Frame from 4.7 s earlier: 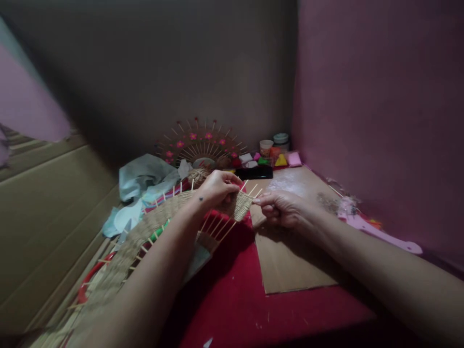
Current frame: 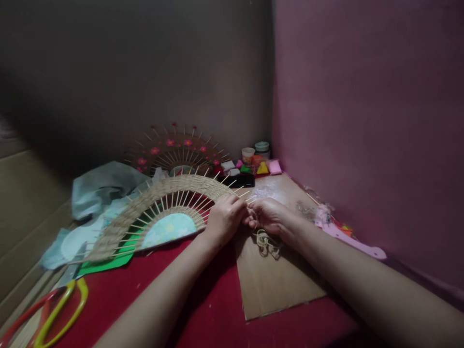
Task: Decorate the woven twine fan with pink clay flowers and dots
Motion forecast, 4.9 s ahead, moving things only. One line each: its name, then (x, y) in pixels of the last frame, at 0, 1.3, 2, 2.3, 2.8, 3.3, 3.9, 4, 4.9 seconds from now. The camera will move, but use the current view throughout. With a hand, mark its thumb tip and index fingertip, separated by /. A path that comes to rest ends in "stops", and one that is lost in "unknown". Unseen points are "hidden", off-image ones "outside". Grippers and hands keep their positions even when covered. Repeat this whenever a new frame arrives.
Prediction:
pink hot glue gun: (342, 235) (316, 214) (273, 207) (270, 209) (270, 209) (270, 208) (271, 209) (274, 210) (309, 219)
translucent glue stick: hidden (373, 228) (299, 200) (294, 203) (294, 205) (294, 204) (294, 205) (298, 207) (310, 254)
left hand: (248, 211)/(250, 213) (245, 223)/(246, 225) (244, 221)/(246, 226) (244, 222)/(246, 225) (244, 221)/(246, 224) (244, 221)/(246, 224) (245, 221)/(246, 224) (245, 221)/(246, 224) (251, 226)/(253, 226)
right hand: (241, 200)/(237, 201) (311, 227)/(292, 204) (274, 219)/(273, 223) (271, 220)/(265, 222) (269, 219)/(259, 214) (269, 219)/(261, 216) (270, 219)/(263, 218) (273, 219)/(264, 213) (281, 215)/(271, 214)

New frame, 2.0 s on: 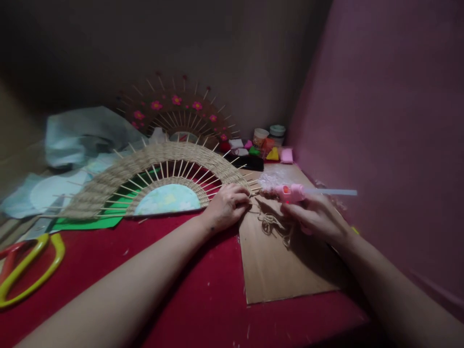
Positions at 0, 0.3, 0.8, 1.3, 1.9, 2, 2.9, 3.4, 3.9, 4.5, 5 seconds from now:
pink hot glue gun: (291, 194) (288, 196) (288, 195) (288, 195) (289, 195) (292, 197) (327, 213) (346, 222) stops
translucent glue stick: (331, 191) (326, 193) (325, 195) (325, 194) (326, 195) (331, 198) (328, 250) stops
left hand: (251, 204)/(252, 209) (251, 204)/(251, 208) (251, 204)/(252, 207) (251, 204)/(251, 207) (251, 204)/(251, 207) (251, 204)/(251, 207) (260, 210)/(260, 210) (259, 209)/(261, 209) (258, 208)/(260, 210) (259, 211)/(263, 212) (259, 211)/(264, 212)
right hand: (288, 207)/(285, 211) (285, 208)/(277, 208) (283, 206)/(271, 199) (283, 206)/(273, 201) (284, 207)/(275, 204) (287, 207)/(277, 199) (298, 205)/(284, 202) (265, 196)/(256, 196) (265, 197)/(255, 200) (264, 193)/(256, 196) (263, 195)/(255, 194)

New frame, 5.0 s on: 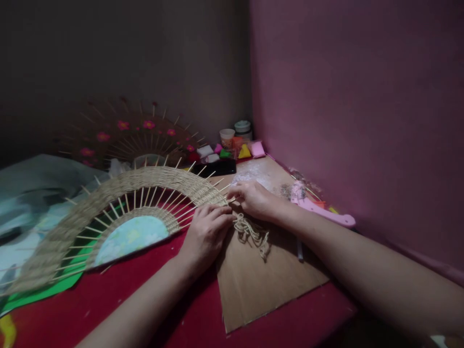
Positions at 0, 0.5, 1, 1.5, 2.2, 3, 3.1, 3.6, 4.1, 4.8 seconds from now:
left hand: (232, 222)/(238, 220) (232, 222)/(239, 221) (231, 223)/(240, 220) (232, 223)/(239, 220) (207, 214)/(214, 203) (194, 211)/(202, 196) stops
right hand: (236, 201)/(228, 202) (236, 205)/(230, 212) (235, 204)/(228, 207) (236, 209)/(230, 215) (239, 202)/(232, 207) (228, 196)/(230, 206) (224, 198)/(228, 208) (226, 199)/(230, 198) stops

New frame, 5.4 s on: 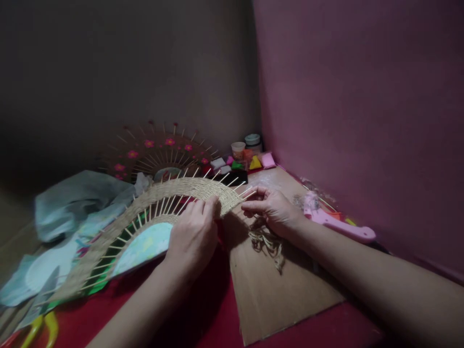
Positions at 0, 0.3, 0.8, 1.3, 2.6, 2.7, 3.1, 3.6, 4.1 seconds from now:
woven twine fan: (146, 219) (145, 220) (144, 221) (146, 221) (146, 221) (146, 222) (146, 222) (143, 224) (131, 241)
left hand: (210, 217)/(216, 203) (210, 217)/(216, 202) (210, 218)/(217, 202) (210, 220)/(218, 202) (210, 218)/(217, 201) (210, 218)/(217, 201) (211, 216)/(217, 202) (209, 218)/(216, 202) (62, 298)/(66, 279)
right hand: (242, 207)/(245, 199) (243, 207)/(244, 197) (242, 209)/(243, 199) (242, 209)/(243, 201) (261, 194)/(256, 178) (267, 183)/(267, 170) (263, 173)/(271, 181) (246, 196)/(250, 196) (247, 208)/(251, 198)

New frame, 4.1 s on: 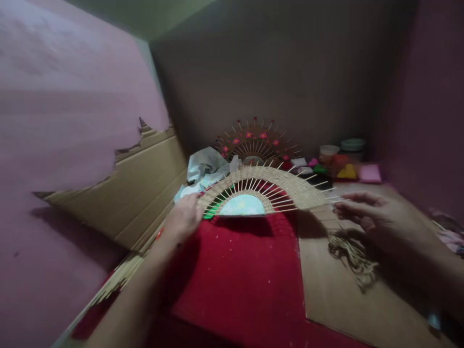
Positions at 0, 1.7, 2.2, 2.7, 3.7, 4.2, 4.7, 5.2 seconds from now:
woven twine fan: (248, 190) (261, 186) stops
red and yellow handled scissors: (161, 233) (300, 229) (301, 227) (306, 224) (305, 226) (308, 226) (284, 236) (295, 255)
left hand: (203, 207)/(203, 199) (291, 245)/(291, 245) (293, 233)/(289, 237) (297, 230)/(289, 233) (295, 236)/(291, 235) (293, 236)/(292, 235) (277, 237)/(272, 239) (311, 200)/(310, 205)
right hand: (340, 205)/(345, 198) (347, 191)/(353, 194) stops

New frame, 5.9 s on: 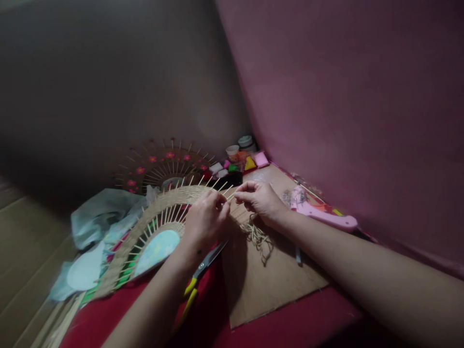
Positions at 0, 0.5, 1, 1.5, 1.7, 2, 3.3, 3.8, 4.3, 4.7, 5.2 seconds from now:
left hand: (226, 202)/(226, 206) (226, 202)/(224, 207) (227, 201)/(224, 206) (220, 211)/(213, 200) (224, 208)/(219, 206) (226, 203)/(225, 206) (226, 202)/(227, 209) (226, 205)/(227, 208) (227, 205)/(227, 208) (233, 210)/(231, 205) (236, 239)/(231, 247)

